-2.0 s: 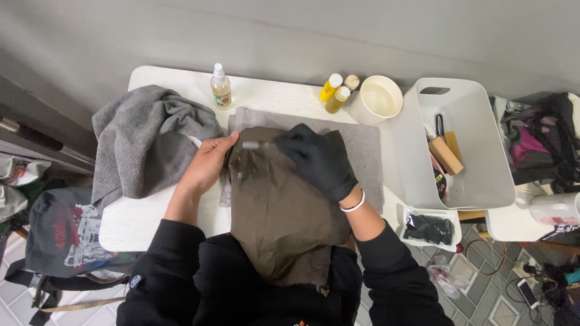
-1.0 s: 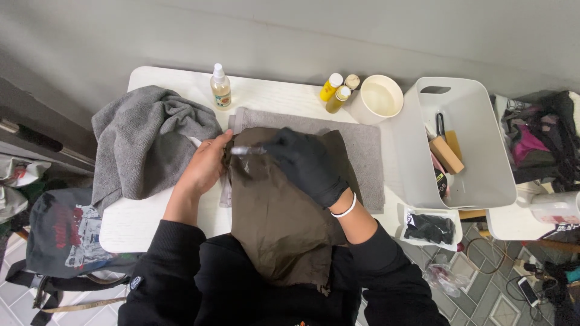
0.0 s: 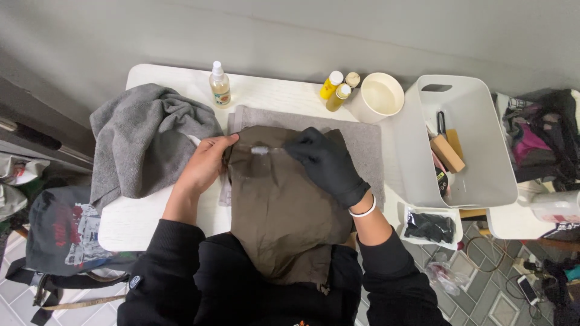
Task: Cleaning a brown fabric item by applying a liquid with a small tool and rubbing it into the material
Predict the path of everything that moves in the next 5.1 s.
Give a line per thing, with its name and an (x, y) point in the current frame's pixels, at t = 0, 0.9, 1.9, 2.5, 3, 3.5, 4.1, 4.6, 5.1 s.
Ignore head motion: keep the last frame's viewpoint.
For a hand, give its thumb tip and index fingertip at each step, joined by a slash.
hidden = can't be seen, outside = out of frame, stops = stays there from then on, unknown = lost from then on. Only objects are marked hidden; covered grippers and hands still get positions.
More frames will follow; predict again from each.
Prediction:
clear toothbrush: (281, 149) (287, 156) (270, 137) (261, 138) (265, 134) (266, 138) (276, 136) (285, 137) (280, 139)
left hand: (237, 137)/(246, 143) (236, 137)/(245, 145) (243, 162)/(246, 150) (243, 162)/(246, 149) (241, 163)/(246, 149) (241, 164)/(245, 148) (241, 162)/(244, 150) (239, 160)/(244, 150) (238, 141)/(241, 147)
right hand: (295, 156)/(279, 152) (298, 157)/(286, 156) (286, 143)/(269, 140) (278, 142)/(264, 136) (279, 141)/(266, 136) (284, 141)/(269, 139) (291, 140)/(279, 137) (298, 143)/(286, 139) (294, 139)/(284, 138)

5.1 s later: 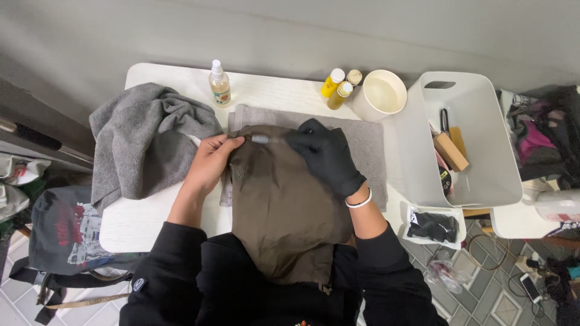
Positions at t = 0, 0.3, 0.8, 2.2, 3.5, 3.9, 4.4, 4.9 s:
clear toothbrush: (281, 139) (281, 140) (287, 135) (300, 135) stops
dark grey fluffy towel: (145, 137) (145, 137) (145, 137) (156, 163) (152, 168) stops
left hand: (239, 142)/(241, 147) (238, 142)/(241, 151) (231, 136)/(239, 148) (252, 151)/(262, 150) (236, 178)/(251, 170) (224, 167)/(230, 150) (238, 177)/(239, 173) (243, 155)/(246, 146)
right hand: (295, 140)/(285, 138) (297, 136)/(288, 135) (302, 141)/(293, 131) (311, 144)/(306, 131) stops

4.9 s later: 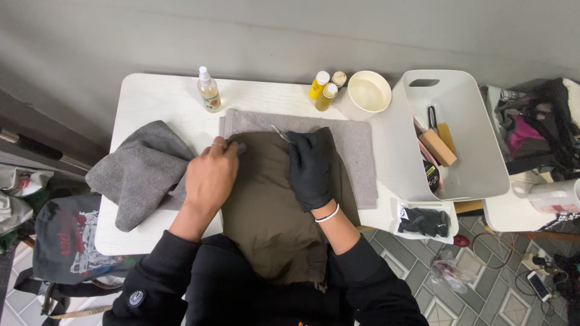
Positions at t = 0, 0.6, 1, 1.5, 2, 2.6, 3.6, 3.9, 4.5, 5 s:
clear toothbrush: (282, 135) (282, 134) (282, 133) (287, 131) (289, 130) (286, 130) (265, 144) (267, 145) (271, 143) (267, 146)
left hand: (231, 156)/(235, 147) (233, 161)/(238, 152) (242, 170)/(246, 163) (213, 172)/(212, 171) (204, 126)/(204, 122) (246, 147)/(248, 134) (235, 141)/(245, 121) stops
right hand: (294, 145)/(288, 131) (293, 143)/(289, 130) (293, 144)/(289, 131) (298, 142)/(293, 130) (301, 141)/(296, 126) (297, 142)/(296, 128) (275, 157)/(271, 144) stops

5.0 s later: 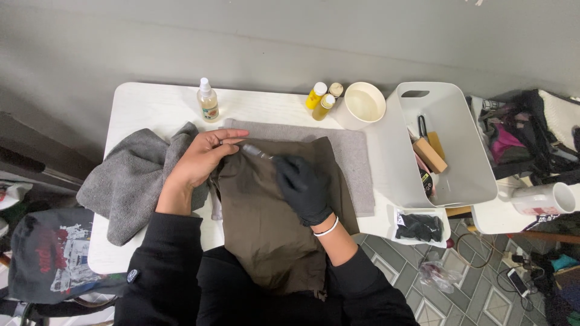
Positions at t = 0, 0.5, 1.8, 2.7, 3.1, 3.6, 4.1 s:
clear toothbrush: (269, 158) (271, 157) (273, 153) (266, 160) (265, 160) (261, 159) (258, 161)
left hand: (235, 148)/(245, 133) (234, 147)/(244, 132) (241, 163)/(229, 146) (239, 169)/(233, 146) (236, 170)/(229, 141) (240, 169)/(234, 146) (241, 169)/(235, 146)

